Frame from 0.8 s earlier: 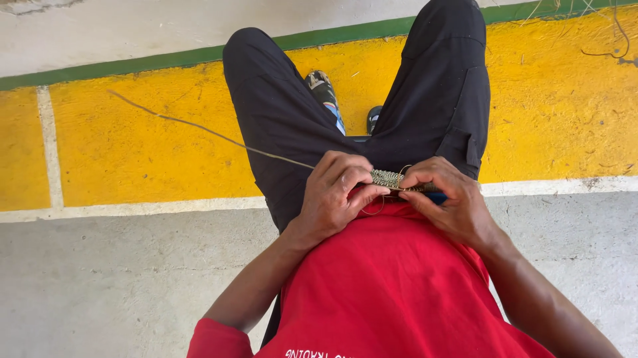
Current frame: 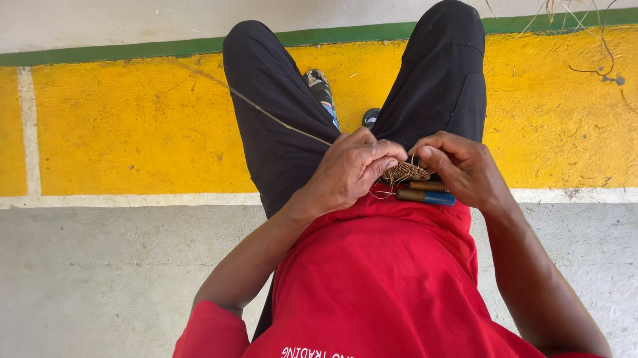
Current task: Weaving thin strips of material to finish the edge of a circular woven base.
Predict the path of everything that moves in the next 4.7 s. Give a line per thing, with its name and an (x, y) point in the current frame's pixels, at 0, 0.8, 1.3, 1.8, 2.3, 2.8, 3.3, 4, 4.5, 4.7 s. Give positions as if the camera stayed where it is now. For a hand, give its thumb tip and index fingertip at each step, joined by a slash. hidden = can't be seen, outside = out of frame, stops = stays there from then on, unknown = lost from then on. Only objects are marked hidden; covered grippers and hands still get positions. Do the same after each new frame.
left hand: (396, 161)/(404, 156) (386, 164)/(390, 158) (398, 173)/(404, 168) (405, 177)/(410, 169) (407, 165)/(420, 163) (407, 165)/(422, 160) (407, 172)/(423, 169) (405, 169)/(402, 166) (404, 174)/(402, 169) (411, 190)/(413, 185)
right hand: (423, 150)/(416, 153) (408, 167)/(417, 165) (424, 168)/(421, 165) (430, 156)/(429, 173) (423, 192)/(421, 179) (422, 174)/(431, 166) (433, 162)/(424, 155) (414, 167)/(407, 162) (414, 165)/(415, 169) (467, 118)/(461, 127)

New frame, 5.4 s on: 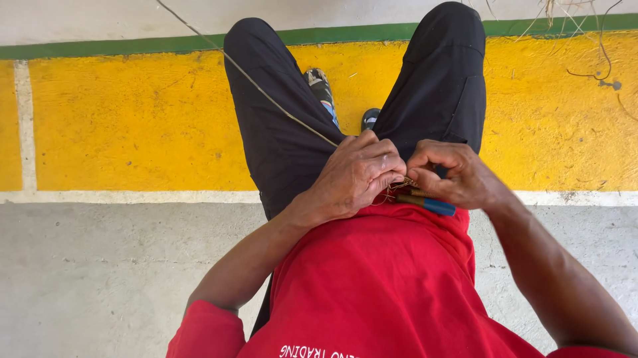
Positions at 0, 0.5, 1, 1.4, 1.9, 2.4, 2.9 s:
small circular woven base with trailing strips: (404, 183) (397, 175) (395, 168) (399, 166) (398, 163) (399, 170) (404, 161)
left hand: (403, 182)/(403, 177) (397, 167)/(403, 149) (389, 161)/(396, 148) (400, 156)/(403, 151) (414, 136)/(419, 119) (403, 154)/(402, 152) (399, 143)/(395, 141)
right hand: (409, 177)/(411, 177) (408, 169)/(412, 162) (411, 166)/(406, 153) (412, 163)/(410, 152) (412, 161)/(410, 153) (408, 161)/(414, 152) (417, 207)/(416, 187)

